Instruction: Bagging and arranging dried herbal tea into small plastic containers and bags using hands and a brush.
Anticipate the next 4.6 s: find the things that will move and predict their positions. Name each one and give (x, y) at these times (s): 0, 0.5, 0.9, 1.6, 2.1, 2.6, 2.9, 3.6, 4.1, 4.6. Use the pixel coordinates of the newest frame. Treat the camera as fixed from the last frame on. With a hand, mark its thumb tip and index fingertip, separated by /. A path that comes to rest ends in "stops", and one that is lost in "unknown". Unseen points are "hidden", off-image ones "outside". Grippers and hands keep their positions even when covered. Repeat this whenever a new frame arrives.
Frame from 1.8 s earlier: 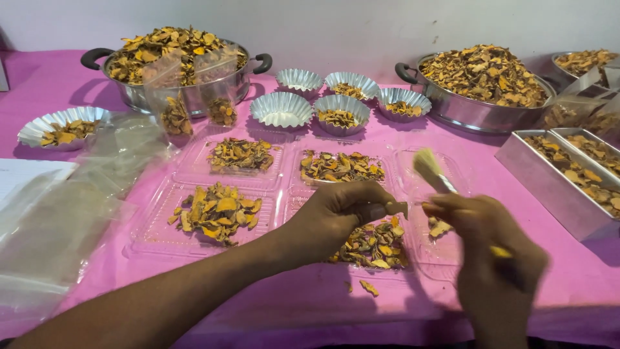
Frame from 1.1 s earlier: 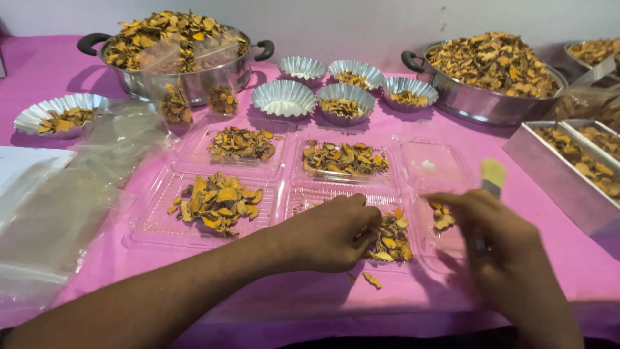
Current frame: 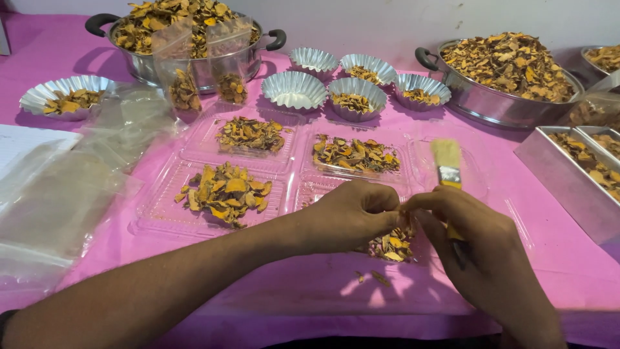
yellow-handled paintbrush: (451, 199) (469, 256) (513, 239) (455, 210) (529, 251) (519, 260) (475, 223) (517, 214) (525, 249) (457, 270)
dried herb slice: (404, 215) (401, 199) (403, 198) (413, 216) (416, 205) (417, 209) (427, 219) hidden hidden hidden
left hand: (407, 218)/(392, 229) (400, 202)/(381, 213) (402, 202)/(383, 213) (410, 217)/(415, 221) (404, 210)/(403, 213) (406, 213)/(406, 216) (407, 223)/(409, 227) (374, 251)/(384, 250) (405, 204)/(403, 217) (398, 194)/(401, 203)
right hand: (422, 219)/(412, 207) (539, 262)/(480, 245) (516, 246)/(492, 232) (427, 226)/(427, 221) (539, 271)/(534, 235) (539, 267)/(521, 241) (452, 238)/(445, 223) (504, 223)/(493, 227) (535, 269)/(538, 235) (477, 280)/(452, 259)

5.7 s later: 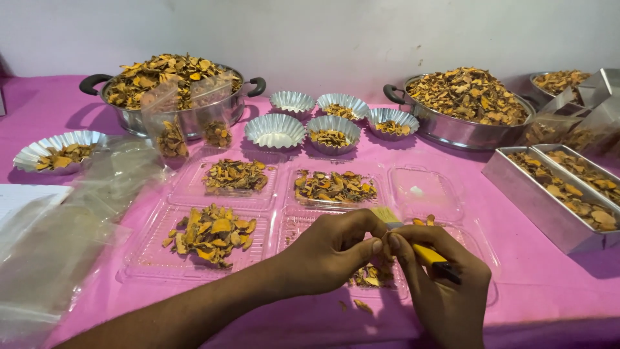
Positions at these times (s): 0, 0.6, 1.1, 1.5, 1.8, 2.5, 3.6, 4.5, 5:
yellow-handled paintbrush: (415, 246) (453, 286) (446, 250) (484, 233) (489, 251) (398, 222) (456, 265) (430, 247) (431, 273)
dried herb slice: (385, 242) (378, 227) (384, 228) hidden hidden hidden hidden hidden hidden
narrow dried herb slice: hidden hidden hidden hidden hidden (371, 226) (378, 216) (376, 239) (366, 212)
left hand: (383, 243)/(387, 248) (375, 232)/(365, 240) (378, 228)/(371, 240) (356, 245)/(370, 233) (345, 262)/(341, 257) (370, 229)/(368, 237) (368, 224)/(359, 244) (373, 233)/(353, 250) (365, 212)/(349, 234)
right hand: (396, 239)/(395, 240) (459, 300)/(449, 276) (414, 260)/(418, 237) (446, 238)/(450, 231) (468, 250)/(459, 247) (377, 232)/(374, 225) (468, 268)/(446, 256) (419, 241)/(408, 235) (437, 284)/(412, 275)

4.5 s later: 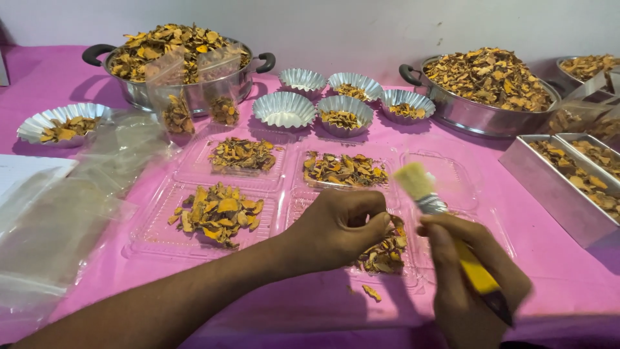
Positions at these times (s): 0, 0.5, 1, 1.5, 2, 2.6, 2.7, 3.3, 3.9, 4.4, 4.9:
yellow-handled paintbrush: (450, 236) (449, 263) (463, 234) (501, 231) (449, 242) (422, 252) (429, 253) (435, 259) (427, 237) (429, 252) (418, 253)
narrow dried herb slice: (390, 225) (381, 197) hidden hidden hidden (476, 241) stops
dried herb slice: hidden hidden hidden hidden hidden hidden hidden (375, 202) (392, 232) (399, 240) (395, 249)
left hand: (389, 219)/(367, 235) (381, 197)/(363, 219) (398, 250)/(399, 253) (376, 259)/(360, 264) (346, 221)/(355, 213) (349, 240)/(348, 240) (356, 223)/(353, 229) (374, 198)/(354, 214) (395, 235)/(371, 241) (394, 244)/(391, 244) (391, 246)/(383, 246)
right hand: (439, 229)/(427, 222) (456, 275)/(429, 264) (436, 232)/(438, 230) (482, 237)/(472, 229) (441, 260)/(438, 229) (418, 270)/(408, 242) (427, 260)/(416, 240) (439, 262)/(433, 239) (394, 246)/(401, 231) (408, 244)/(405, 243) (408, 246)/(403, 238)

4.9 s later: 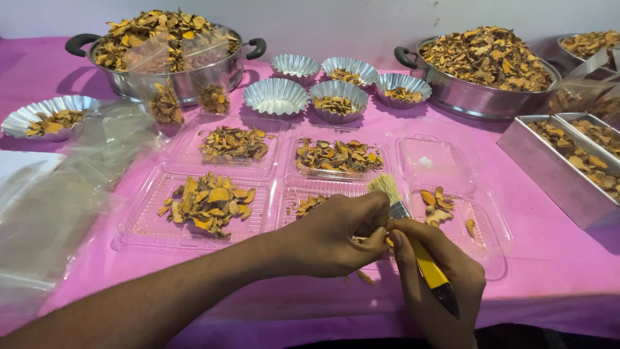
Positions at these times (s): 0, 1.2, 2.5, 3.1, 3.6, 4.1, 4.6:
yellow-handled paintbrush: (412, 240) (396, 265) (410, 252) (424, 245) (413, 262) (451, 248) (446, 247)
dried herb slice: (388, 238) (385, 157) hidden hidden hidden hidden hidden
small dried herb slice: hidden hidden hidden (367, 192) (367, 186) (367, 185) (399, 219)
left hand: (385, 235)/(376, 235) (396, 162)/(388, 165) (319, 192)/(323, 196) (367, 195)/(347, 201) (364, 192)/(345, 200) (357, 192)/(355, 193) (397, 236)/(402, 227)
right hand: (401, 234)/(397, 226) (394, 267)/(383, 242) (412, 251)/(406, 231) (423, 248)/(418, 225) (414, 258)/(400, 243) (460, 251)/(457, 224) (412, 247)/(416, 228)

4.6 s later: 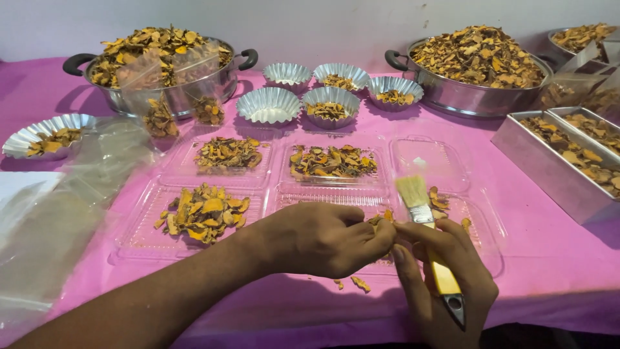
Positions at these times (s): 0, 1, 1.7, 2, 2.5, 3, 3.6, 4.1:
yellow-handled paintbrush: (432, 244) (428, 247) (442, 250) (405, 254) (401, 263) (395, 266) (429, 259) (416, 256)
small dried herb slice: (384, 219) (389, 222) (369, 200) (363, 203) (359, 188) (402, 194) (455, 201) (455, 201)
left hand: (382, 236)/(388, 226) (391, 227)/(370, 240) (363, 204)/(350, 219) (362, 201)/(350, 215) (356, 191)/(337, 205) (421, 169)/(409, 185) (340, 220)/(339, 208) (303, 209)/(298, 208)
right hand: (399, 246)/(402, 227) (390, 245)/(399, 227) (457, 278)/(453, 251) (412, 255)/(410, 235) (407, 264)/(399, 246) (391, 265)/(384, 246) (426, 248)/(431, 229) (417, 248)/(415, 230)

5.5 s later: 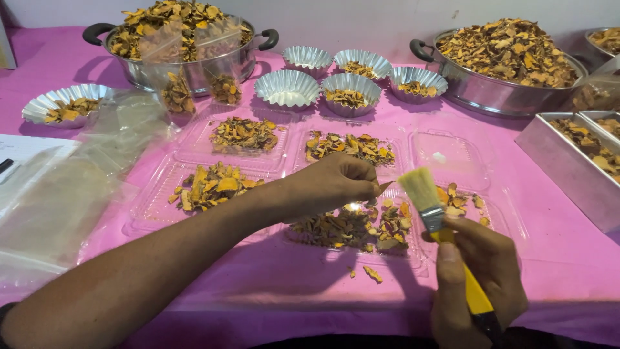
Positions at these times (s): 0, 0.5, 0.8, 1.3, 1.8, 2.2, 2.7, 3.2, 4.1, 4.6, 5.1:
yellow-handled paintbrush: (447, 244) (434, 257) (436, 264) (443, 241) (456, 245) (445, 241) (448, 247) (465, 249) (423, 265) (439, 259) (433, 260)
thin brown dried herb slice: (385, 186) (390, 187) (391, 193) (414, 234) (419, 230) (418, 222) (412, 218) (380, 208) (426, 171) hidden hidden
left hand: (383, 189)/(360, 197) (383, 193)/(371, 205) (385, 196)/(368, 207) (416, 236)/(382, 238) (416, 233)/(398, 240) (418, 219)/(406, 238) (410, 223)/(402, 234) (392, 213)/(379, 215) (426, 171)/(416, 185) (406, 164)/(399, 172) (324, 229)/(302, 221)
right hand: (446, 247)/(444, 225) (439, 259)/(431, 238) (444, 263)/(434, 245) (417, 236)/(421, 229) (429, 229)/(426, 229) (414, 232)/(423, 224) (414, 230)/(416, 230) (469, 240)/(458, 229) (423, 255)/(415, 238) (438, 247)/(434, 230) (433, 248)/(427, 231)

